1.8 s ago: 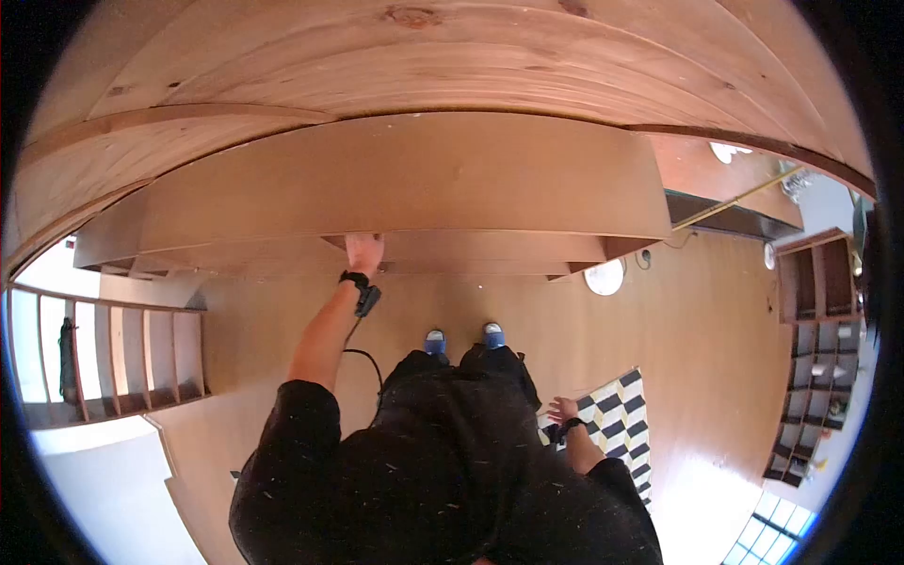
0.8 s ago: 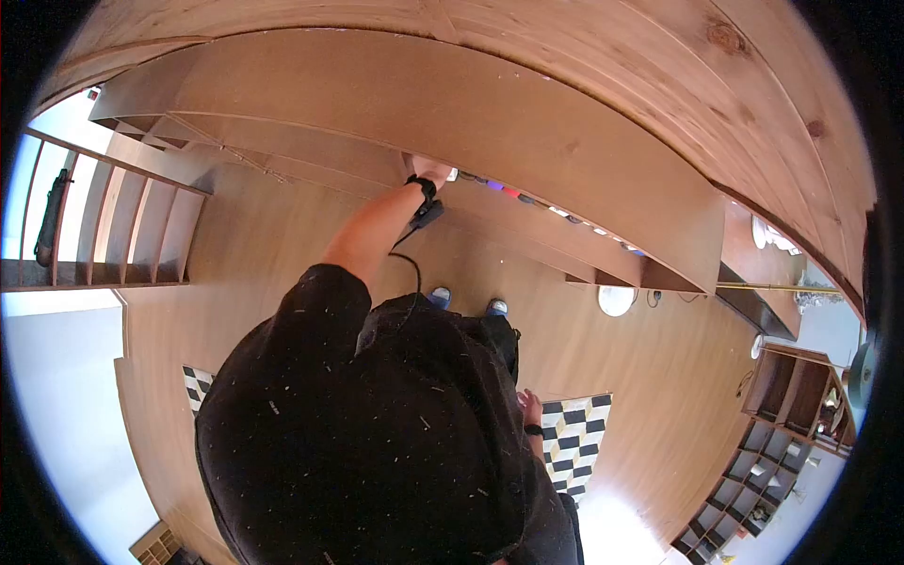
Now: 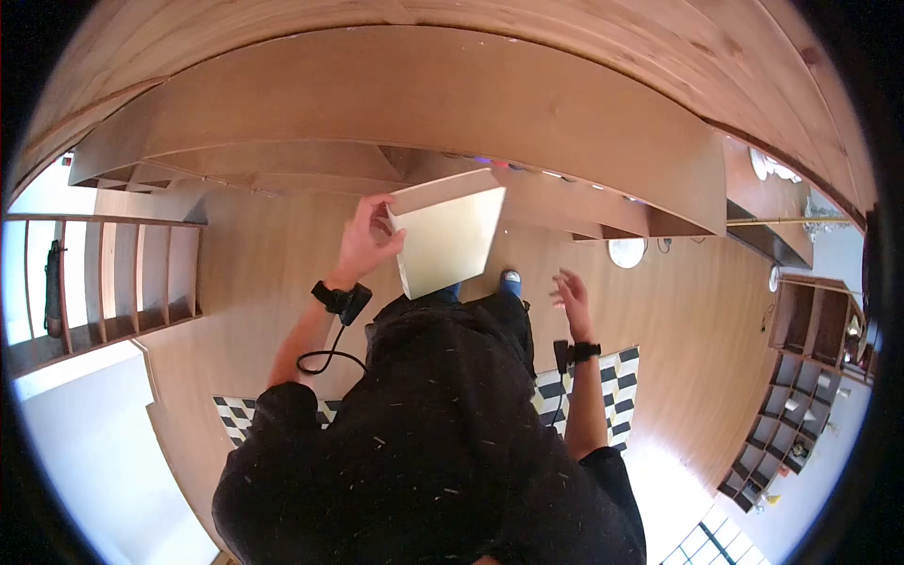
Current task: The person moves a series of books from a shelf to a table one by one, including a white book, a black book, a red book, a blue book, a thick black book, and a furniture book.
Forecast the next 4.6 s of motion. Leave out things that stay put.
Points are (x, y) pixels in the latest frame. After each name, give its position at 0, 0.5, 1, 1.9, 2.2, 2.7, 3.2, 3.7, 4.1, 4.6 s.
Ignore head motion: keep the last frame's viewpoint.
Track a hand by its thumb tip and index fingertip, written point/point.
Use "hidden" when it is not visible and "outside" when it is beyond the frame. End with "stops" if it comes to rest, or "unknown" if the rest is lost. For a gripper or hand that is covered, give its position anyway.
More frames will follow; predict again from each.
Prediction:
cream white book: (448, 233) (523, 260) (609, 398) (650, 551) (653, 562) outside outside outside outside outside
left hand: (403, 230)/(389, 199) (467, 225)/(467, 180) (539, 357)/(563, 328) (665, 523)/(672, 512) (674, 533)/(676, 528) (655, 552)/(655, 549) outside outside outside outside
right hand: (560, 283)/(561, 270) (543, 315)/(553, 289) (584, 437)/(582, 415) (608, 557)/(612, 547) (617, 563)/(616, 558) outside outside outside outside outside

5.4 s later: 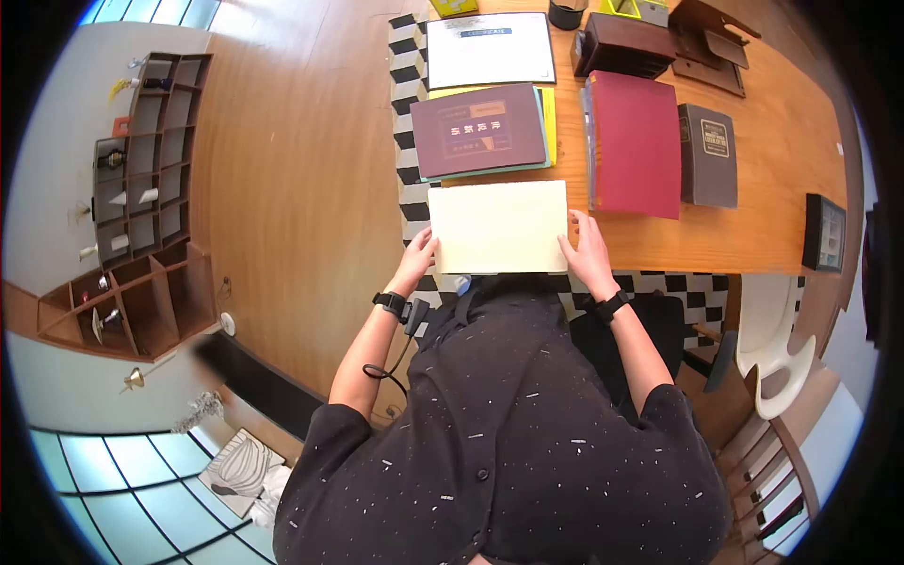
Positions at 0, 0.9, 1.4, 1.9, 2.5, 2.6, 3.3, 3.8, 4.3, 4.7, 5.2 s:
cream white book: (499, 227) (483, 212) stops
left hand: (436, 237)/(434, 228) (460, 423)/(459, 418) (492, 434)/(495, 431) (472, 439)/(477, 435) (510, 422)/(514, 418) (515, 427)/(519, 421) (531, 445)/(533, 439) (545, 482)/(547, 475) (583, 469)/(583, 462) (608, 445)/(606, 443) (601, 491)/(603, 489)
right hand: (562, 237)/(573, 214) (411, 320)/(418, 306) (442, 317)/(452, 309) (352, 359)/(355, 355) (377, 383)/(378, 376) (381, 388)/(383, 380) (414, 418)/(416, 410) (448, 471)/(449, 466) (467, 468)/(468, 462) (491, 493)/(491, 487) (501, 502)/(503, 497)

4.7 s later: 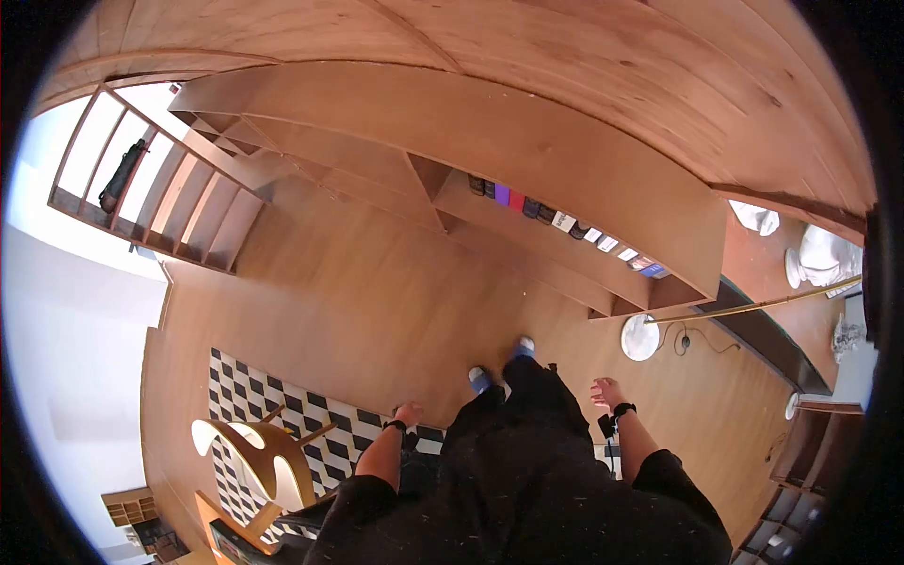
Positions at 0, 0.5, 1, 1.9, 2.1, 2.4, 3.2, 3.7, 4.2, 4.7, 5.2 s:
plain black book: (476, 184) hidden hidden hidden hidden (438, 185) (478, 247) (581, 320) (637, 491) outside outside
left hand: (417, 417)/(420, 411) (410, 329)/(408, 326) (459, 190)/(453, 179) (464, 178)/(463, 168) (462, 175)/(460, 161) (425, 193)/(417, 172) (443, 235)/(471, 208) (556, 298)/(595, 261) (636, 451)/(657, 442) (616, 533)/(630, 536) (646, 554)/(648, 559)
right hand: (596, 378)/(594, 380) (584, 328)/(579, 332) (576, 368)/(572, 371) (509, 385)/(506, 386) (511, 384)/(508, 384) (529, 353)/(528, 355) (502, 296)/(523, 277) (554, 369)/(586, 372) (590, 506)/(603, 516) outside outside

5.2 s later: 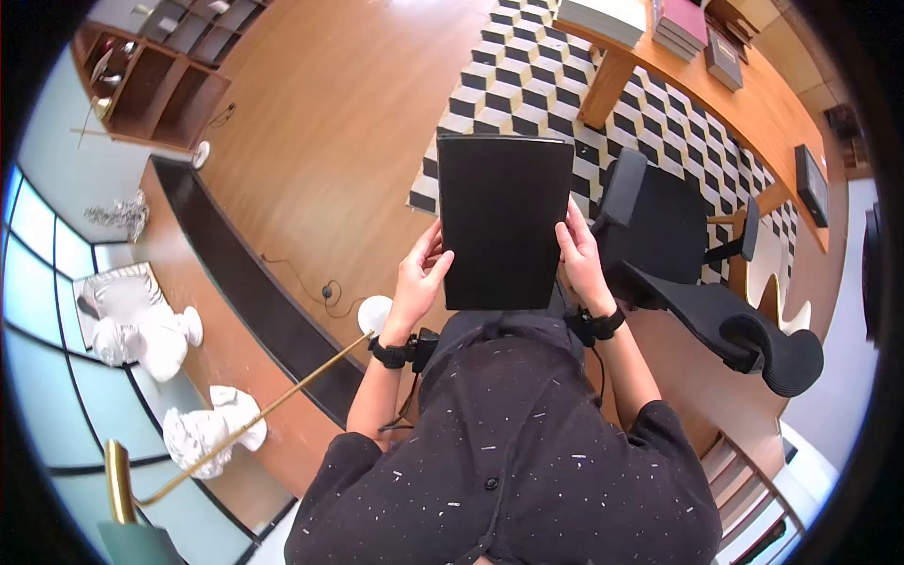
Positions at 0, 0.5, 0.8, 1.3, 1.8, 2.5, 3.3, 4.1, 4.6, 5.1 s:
plain black book: (504, 222) (513, 107) (545, 59) (567, 3) outside outside (686, 9) stops
left hand: (451, 255)/(439, 219) (468, 125)/(458, 103) (501, 69)/(493, 52) outside outside outside outside outside (466, 139)/(460, 143) (469, 189)/(467, 196)
right hand: (557, 228)/(563, 198) (563, 115)/(573, 89) (589, 75)/(601, 55) (599, 19)/(618, 14) (601, 0)/outside outside (707, 34)/(711, 31) (680, 2)/outside outside (529, 48)/(535, 53)

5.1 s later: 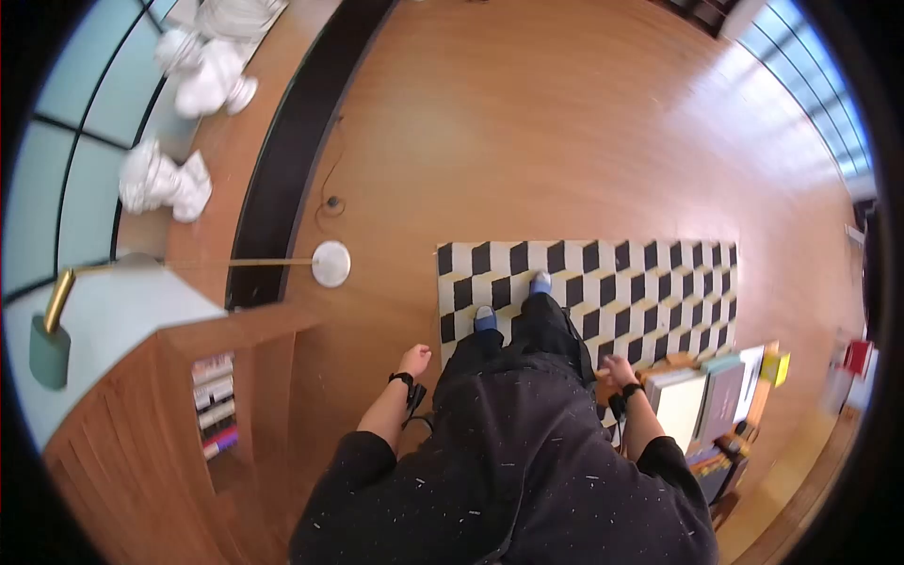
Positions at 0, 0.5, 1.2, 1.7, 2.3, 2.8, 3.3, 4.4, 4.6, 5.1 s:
left hand: (429, 353)/(426, 348) (438, 362)/(438, 363) (435, 403)/(442, 406) (428, 420)/(437, 423) (368, 438)/(375, 436) (364, 447)/(366, 447) (361, 463)/(369, 461) (229, 453)/(224, 457) (228, 441)/(227, 441) (227, 430)/(227, 427)
right hand: (604, 358)/(601, 363) (588, 209)/(586, 211) (484, 227)/(488, 229) (393, 264)/(399, 263) (313, 316)/(321, 313) (296, 354)/(300, 353) (282, 390)/(289, 384) (298, 389)/(306, 385) (319, 402)/(328, 399) (319, 422)/(325, 422)

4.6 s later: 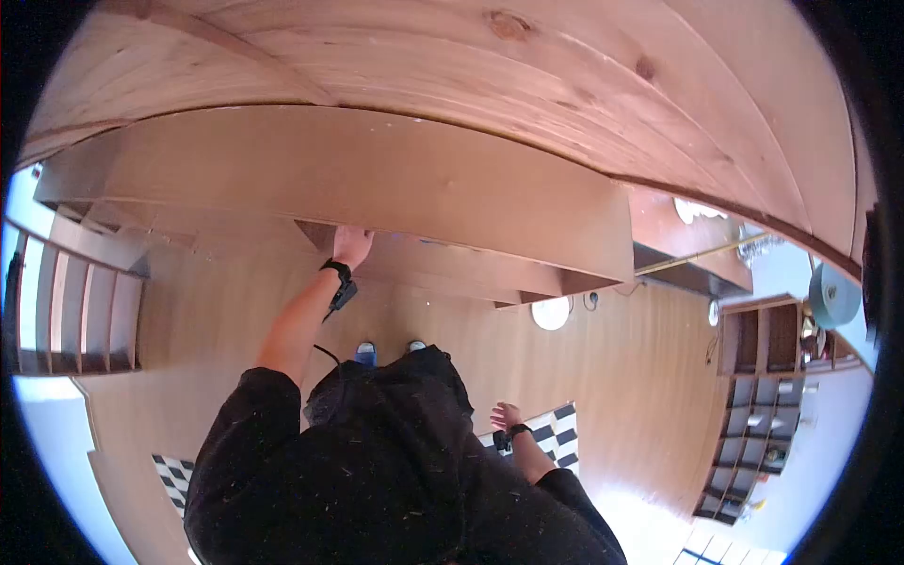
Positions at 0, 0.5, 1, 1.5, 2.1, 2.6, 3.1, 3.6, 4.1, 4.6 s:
black War & Peace book: hidden hidden hidden (348, 257) (375, 328) (461, 462) (630, 526) (628, 544) (640, 532) outside
left hand: (371, 230)/(363, 219) (390, 223)/(387, 215) (362, 214)/(357, 204) (324, 270)/(311, 251) (344, 341)/(351, 316) (435, 455)/(465, 445) (643, 515)/(675, 486) (625, 508)/(631, 499) (641, 490)/(641, 489) (637, 538)/(636, 537)
right hand: (500, 400)/(497, 402) (470, 403)/(465, 405) (465, 425)/(462, 426) (464, 408)/(462, 409) (413, 353)/(423, 329) (453, 462)/(464, 443) (581, 523)/(585, 514) (608, 557)/(603, 549) (622, 550)/(618, 542) outside

